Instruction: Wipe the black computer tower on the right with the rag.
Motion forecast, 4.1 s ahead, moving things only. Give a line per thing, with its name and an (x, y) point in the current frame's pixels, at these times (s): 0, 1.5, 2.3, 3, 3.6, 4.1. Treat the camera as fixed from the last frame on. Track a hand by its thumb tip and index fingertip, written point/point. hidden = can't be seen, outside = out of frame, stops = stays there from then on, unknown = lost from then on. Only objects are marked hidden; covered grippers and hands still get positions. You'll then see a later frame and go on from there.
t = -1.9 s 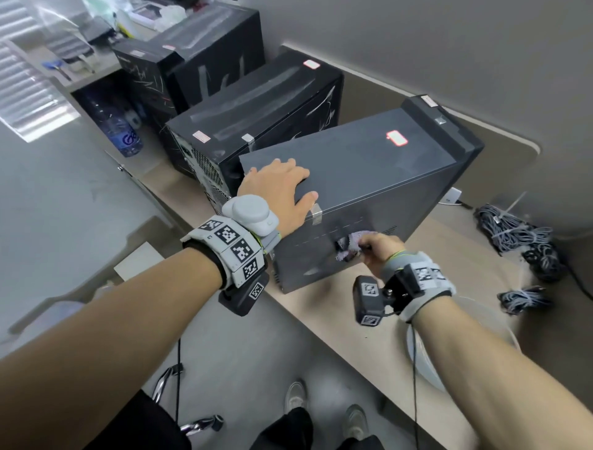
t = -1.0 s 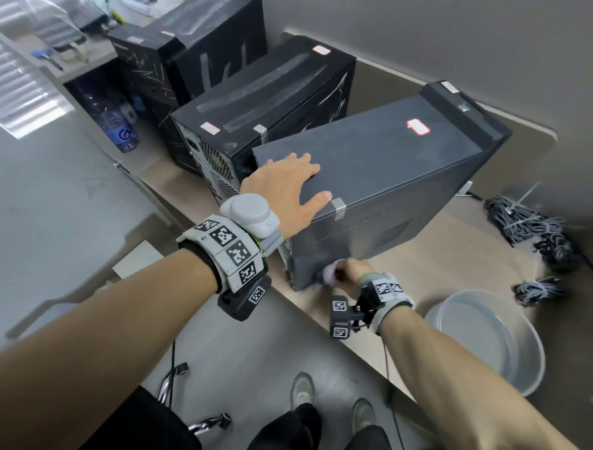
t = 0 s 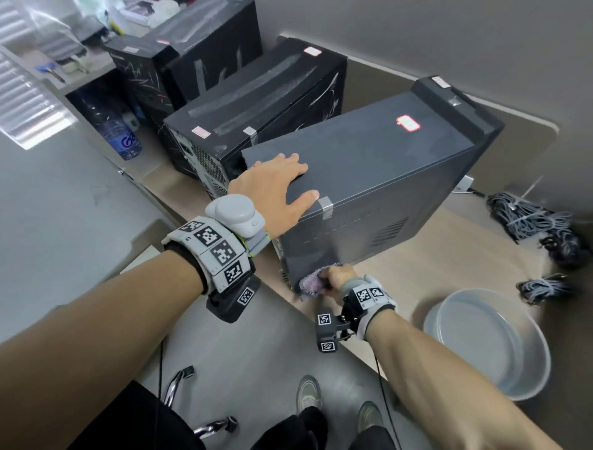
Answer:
purple-grey rag: (313, 282) (295, 279) (312, 269) (283, 296) (320, 244) (354, 214)
dark grey computer tower with raised front bezel: (371, 178) (369, 180) (373, 178) (371, 179) (367, 179) (358, 181)
left hand: (315, 189)/(307, 163) (292, 193)/(288, 166) (291, 192)/(288, 170) (289, 192)/(286, 169) (291, 191)/(288, 168) (270, 170)/(247, 174)
right hand: (323, 276)/(323, 273) (305, 279)/(306, 273) (320, 267)/(322, 264) (295, 292)/(293, 289) (331, 237)/(334, 230) (356, 206)/(373, 200)

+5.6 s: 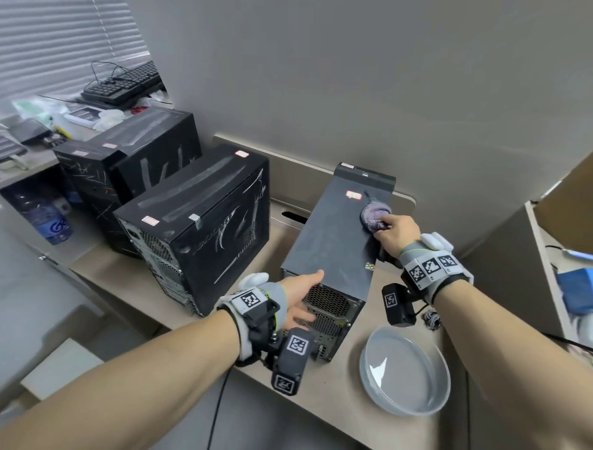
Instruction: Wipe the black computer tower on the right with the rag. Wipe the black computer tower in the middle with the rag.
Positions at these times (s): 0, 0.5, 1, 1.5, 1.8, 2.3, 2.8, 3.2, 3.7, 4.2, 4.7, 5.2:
purple-grey rag: (374, 216) (367, 237) (384, 247) (262, 242) (224, 235) (169, 213) (174, 196) (149, 185) (127, 205) (170, 188) (186, 166) (209, 146)
dark grey computer tower with raised front bezel: (335, 255) (339, 258) (355, 262) (361, 251) stops
left hand: (325, 272)/(307, 287) (311, 258)/(296, 264) (339, 275)/(325, 287) (215, 250)/(207, 257) (161, 233)/(147, 226) (131, 210)/(128, 208) (124, 209)/(122, 209) (120, 211)/(120, 214) (107, 216)/(118, 215) (137, 196)/(148, 182) (142, 189)/(160, 186) (137, 188)/(159, 186)
right hand: (380, 235)/(374, 228) (372, 256)/(373, 259) (391, 265)/(386, 260) (270, 236)/(275, 235) (223, 220)/(238, 216) (162, 207)/(175, 207) (170, 189)/(170, 188) (158, 195)/(145, 196) (140, 214)/(126, 205) (183, 198)/(171, 185) (199, 180)/(186, 168) (219, 156)/(213, 157)

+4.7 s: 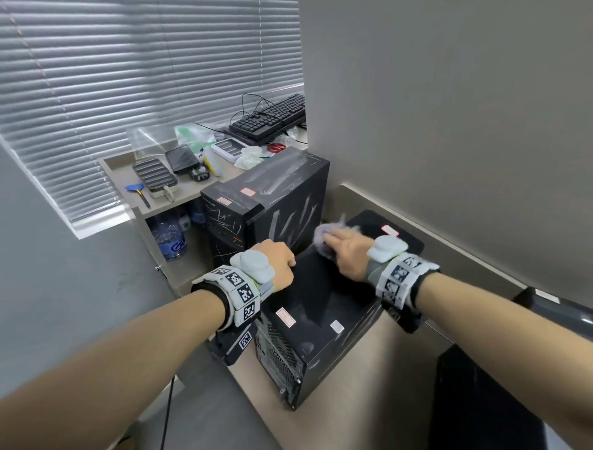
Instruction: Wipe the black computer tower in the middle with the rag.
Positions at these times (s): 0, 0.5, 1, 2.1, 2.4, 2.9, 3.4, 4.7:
purple-grey rag: (327, 238) (357, 217) (365, 214) (286, 270) (313, 256) (349, 284) (388, 244) (335, 300)
left hand: (282, 269)/(299, 264) (278, 267)/(297, 263) (280, 266)/(297, 264) (264, 273)/(277, 279) (270, 283)/(283, 272) (297, 278)/(312, 259) (307, 270)/(319, 262) (280, 275)/(310, 263)
right hand: (339, 260)/(325, 239) (366, 232)/(357, 230) (376, 228)/(369, 219) (305, 292)/(293, 286) (324, 280)/(313, 270) (348, 315)/(347, 292) (394, 270)/(372, 249) (341, 309)/(326, 298)

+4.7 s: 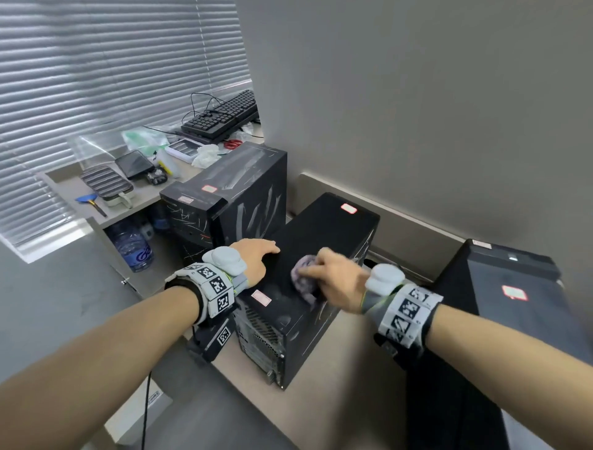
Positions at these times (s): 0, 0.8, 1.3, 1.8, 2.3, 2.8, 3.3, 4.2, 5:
purple-grey rag: (305, 276) (260, 306) (251, 296) (272, 295) (292, 315) (341, 280) (370, 237) (371, 243) (375, 241)
left hand: (251, 261)/(278, 247) (226, 288)/(257, 258) (225, 282)/(256, 257) (224, 284)/(258, 259) (242, 273)/(257, 260) (299, 261)/(295, 247) (313, 256)/(305, 243) (316, 258)/(306, 240) (312, 255)/(307, 238)
right hand: (311, 283)/(297, 276) (273, 323)/(251, 298) (264, 312)/(237, 288) (283, 308)/(259, 287) (309, 327)/(283, 322) (351, 279)/(335, 263) (376, 235)/(374, 224) (376, 239)/(374, 243) (368, 245)/(368, 242)

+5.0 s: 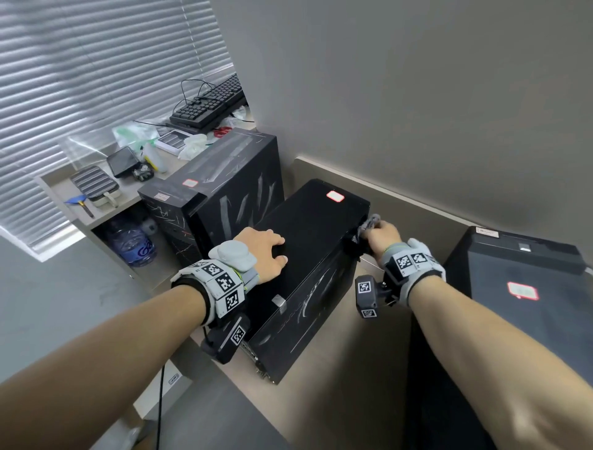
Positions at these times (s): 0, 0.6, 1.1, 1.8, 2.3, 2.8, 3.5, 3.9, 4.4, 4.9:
purple-grey rag: (365, 232) (337, 264) (343, 247) (315, 290) (338, 259) (346, 263) (362, 229) (348, 265) (334, 302) (330, 313)
left hand: (286, 253)/(284, 233) (286, 252)/(284, 235) (283, 256)/(285, 234) (284, 271)/(284, 241) (280, 273)/(284, 242) (282, 259)/(284, 244) (283, 257)/(283, 247) (283, 259)/(283, 245) (279, 259)/(284, 240) (278, 261)/(285, 241)
right hand: (357, 236)/(358, 233) (333, 264)/(338, 257) (343, 246)/(358, 241) (318, 290)/(319, 287) (328, 267)/(329, 263) (336, 272)/(338, 265) (355, 237)/(349, 230) unknown

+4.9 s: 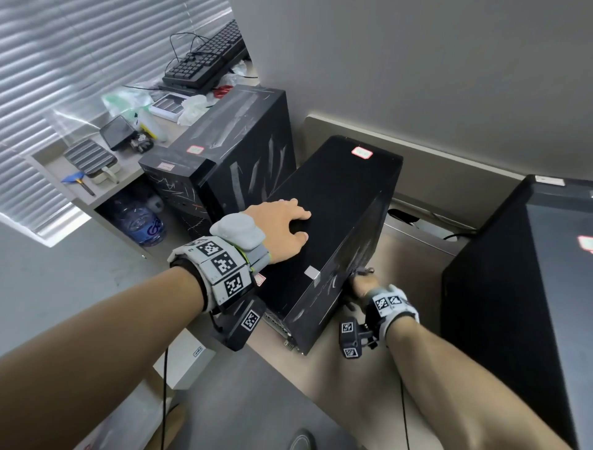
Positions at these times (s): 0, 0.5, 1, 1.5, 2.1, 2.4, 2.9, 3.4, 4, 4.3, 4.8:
purple-grey rag: (356, 281) (366, 270) (394, 213) (374, 250) (375, 234) (354, 268) (367, 235) (347, 253) (356, 244) (332, 282) (307, 323)
left hand: (307, 228)/(312, 206) (305, 229)/(312, 205) (303, 228)/(312, 204) (302, 228)/(312, 204) (301, 230)/(311, 206) (300, 231)/(310, 207) (300, 229)/(311, 205) (300, 231)/(310, 206) (301, 232)/(311, 207) (299, 238)/(306, 213) (282, 266)/(283, 244)
right hand: (356, 277)/(356, 278) (347, 272)/(354, 268) (383, 213)/(384, 210) (374, 235)/(370, 245) (375, 238)/(375, 236) (355, 264)/(353, 256) (363, 236)/(363, 222) (344, 253)/(343, 241) (345, 256)/(351, 240) (324, 289)/(325, 274) (298, 326)/(299, 307)

